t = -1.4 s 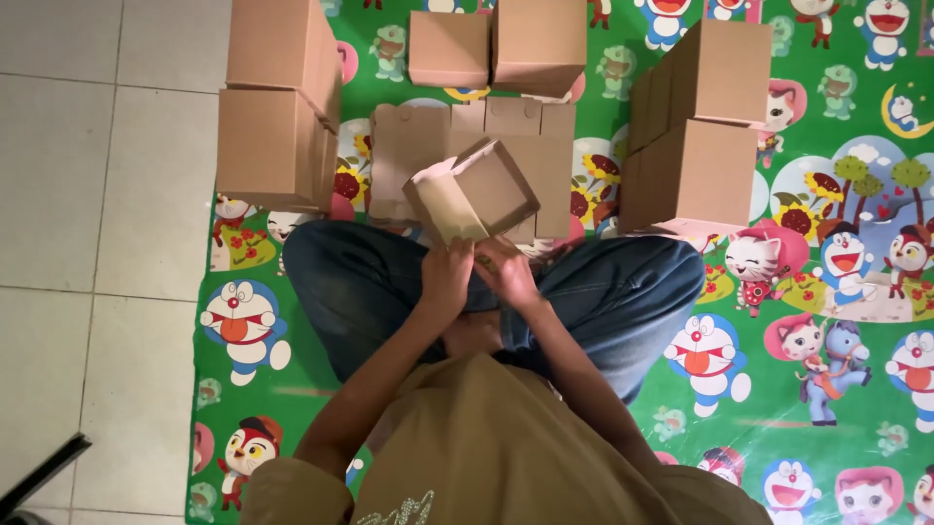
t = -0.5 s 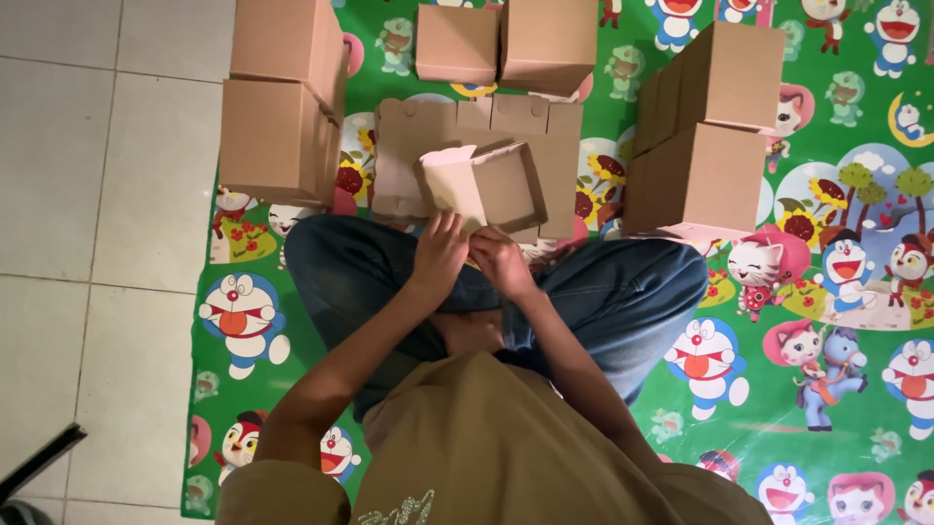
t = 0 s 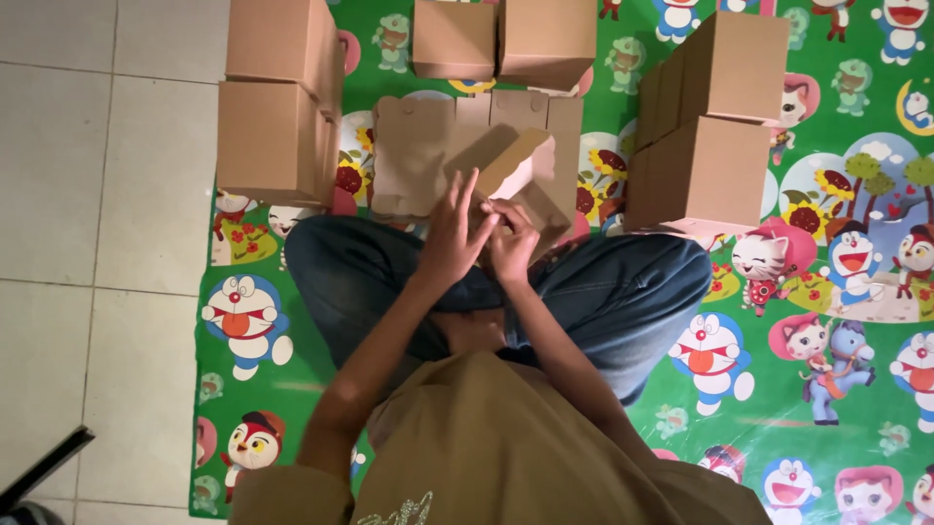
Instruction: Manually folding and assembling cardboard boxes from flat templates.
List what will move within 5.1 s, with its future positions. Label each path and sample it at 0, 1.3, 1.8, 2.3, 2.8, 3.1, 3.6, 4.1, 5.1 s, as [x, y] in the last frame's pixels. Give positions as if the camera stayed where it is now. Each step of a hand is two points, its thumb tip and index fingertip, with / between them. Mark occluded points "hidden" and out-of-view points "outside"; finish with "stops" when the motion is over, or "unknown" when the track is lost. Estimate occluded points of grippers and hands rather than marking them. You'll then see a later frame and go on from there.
small brown cardboard box: [508, 190] [474, 178] [472, 183] [475, 185] [475, 188] [476, 194] [477, 200] [480, 200] [427, 20]
left hand: [495, 219]/[476, 172] [423, 181]/[451, 138] [435, 213]/[456, 171] [466, 228]/[468, 208] [458, 224]/[432, 197] [459, 231]/[438, 213] [453, 215]/[431, 205] [458, 210]/[440, 202] [392, 21]/[372, 8]
right hand: [486, 211]/[485, 207] [518, 170]/[512, 144] [517, 185]/[510, 164] [523, 213]/[514, 188] [513, 197]/[522, 185] [513, 204]/[520, 196] [514, 200]/[523, 204] [517, 202]/[524, 202] [500, 243]/[536, 187]

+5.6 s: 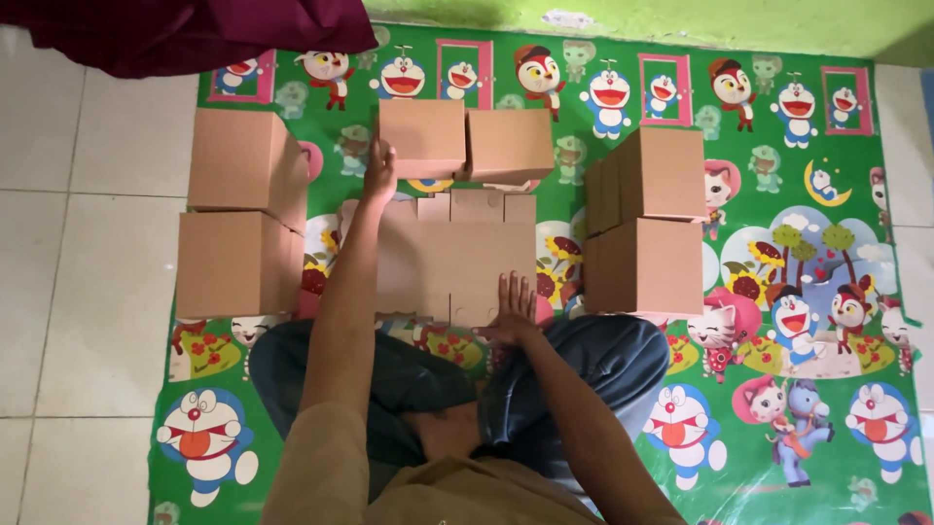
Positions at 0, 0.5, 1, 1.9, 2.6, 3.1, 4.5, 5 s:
flat cardboard box template: [445, 257] [445, 257] [445, 257] [445, 257] [448, 265] [436, 279] [450, 285] [451, 290]
left hand: [395, 144]/[380, 127] [400, 145]/[375, 148] [399, 133]/[383, 145] [370, 239]/[339, 230] [393, 284]/[362, 257] [464, 300]/[445, 270] [468, 306]/[468, 280] [453, 317]/[455, 302]
right hand: [473, 331]/[503, 274] [472, 334]/[501, 278] [525, 156]/[524, 161] [524, 239]/[550, 216] [516, 279]/[544, 253] [474, 309]/[488, 278] [494, 298]/[522, 273] [454, 309]/[478, 265]

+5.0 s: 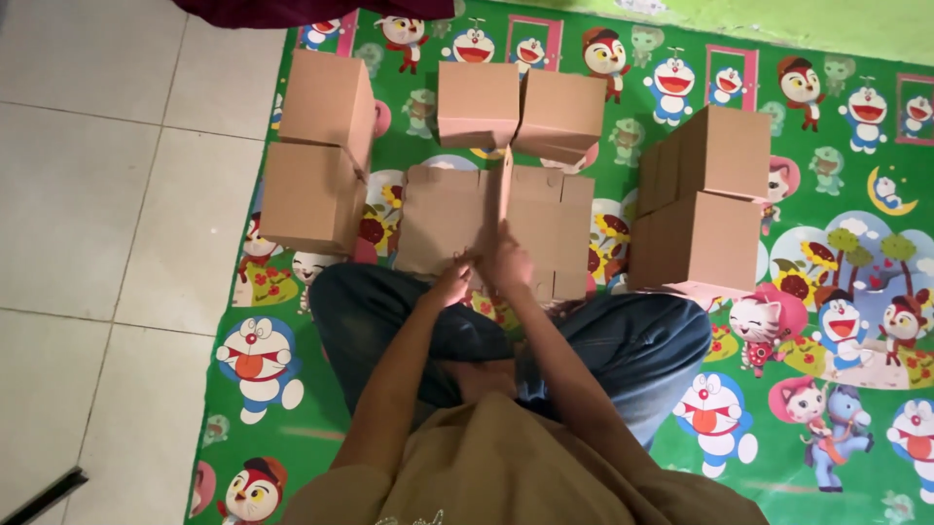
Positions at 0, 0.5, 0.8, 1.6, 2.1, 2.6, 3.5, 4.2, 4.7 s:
flat cardboard box template: [485, 222] [469, 217] [465, 218] [457, 225] [459, 218] [462, 219] [467, 224] stops
left hand: [478, 266]/[481, 253] [463, 257]/[469, 243] [461, 249]/[461, 242] [478, 270]/[462, 237] [480, 265]/[465, 232] [474, 260]/[456, 233] [423, 250]/[400, 222] [415, 252]/[420, 214] [418, 233]/[414, 185]
right hand: [479, 260]/[507, 220] [459, 256]/[484, 220] [446, 296]/[466, 248] [470, 192]/[482, 167] [463, 187]/[465, 165] [476, 228]/[505, 212] [442, 256]/[497, 220] [525, 274]/[549, 236] [519, 275]/[547, 238]

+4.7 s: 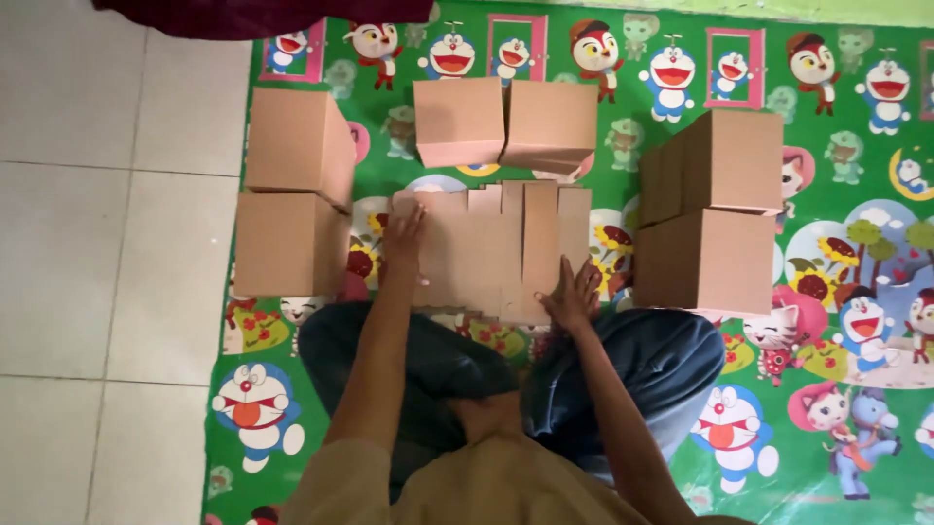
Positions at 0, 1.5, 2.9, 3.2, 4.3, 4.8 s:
flat cardboard box template: [479, 248] [480, 245] [480, 252] [477, 254] [492, 262] [514, 254]
left hand: [428, 252]/[419, 205] [484, 275]/[479, 224] [504, 301]/[511, 270] [498, 296]/[506, 266] [506, 324]/[474, 287] [483, 307]/[481, 316]
right hand: [536, 296]/[564, 255] [537, 291]/[531, 242] [502, 249]/[496, 218] [503, 266]/[493, 221] [533, 328]/[568, 284] [587, 298]/[586, 287]

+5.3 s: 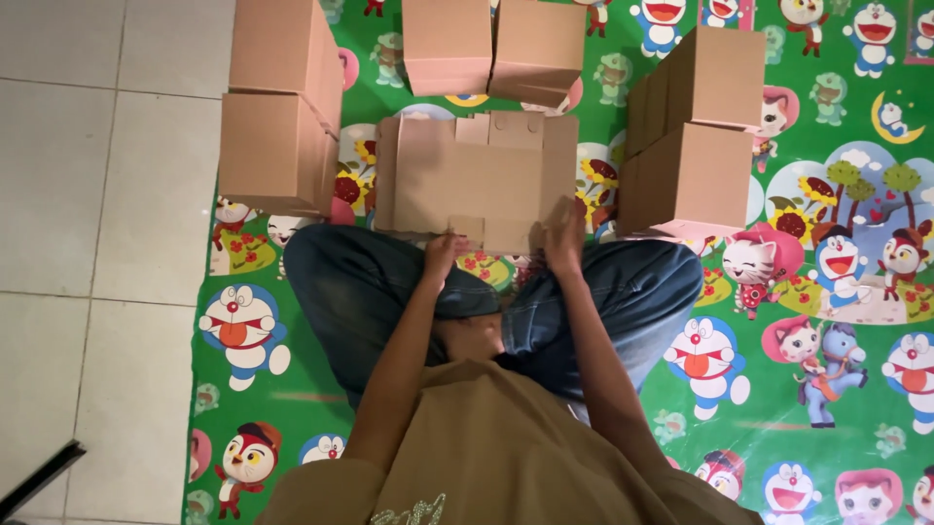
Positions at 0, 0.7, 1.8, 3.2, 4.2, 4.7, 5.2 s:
left hand: [456, 232]/[466, 234] [493, 249]/[496, 216] [492, 196]/[494, 171] [509, 238]/[501, 205] [511, 263]/[499, 217] [510, 259]/[499, 215] [445, 244]/[444, 203]
right hand: [545, 226]/[572, 197] [542, 216]/[546, 211] [531, 198]/[538, 195] [526, 211]/[533, 199] [529, 219]/[542, 198] [527, 218]/[541, 198] [526, 207]/[534, 200]

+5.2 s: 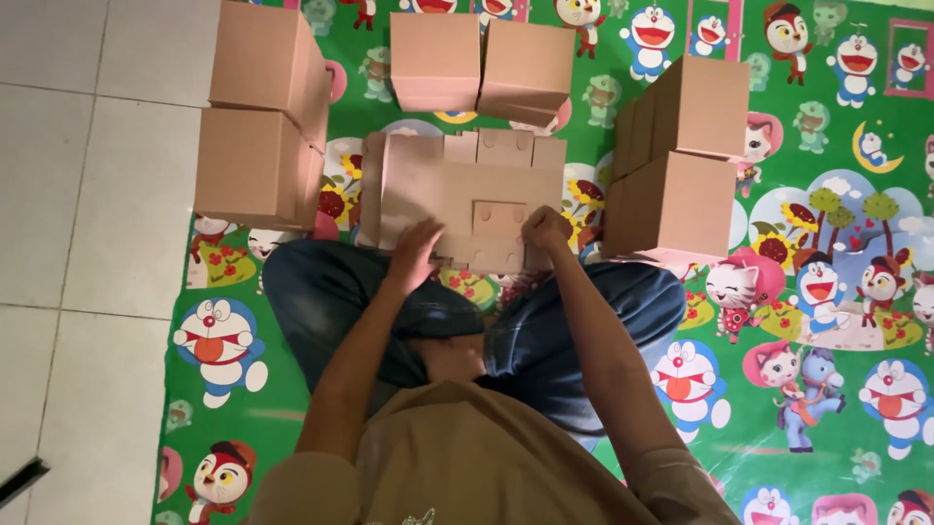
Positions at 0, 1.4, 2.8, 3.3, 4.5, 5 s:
left hand: [443, 265]/[444, 225] [456, 217]/[450, 212] [474, 234]/[445, 203] [448, 225]/[443, 216] [420, 230]/[424, 212] [418, 221]/[424, 204]

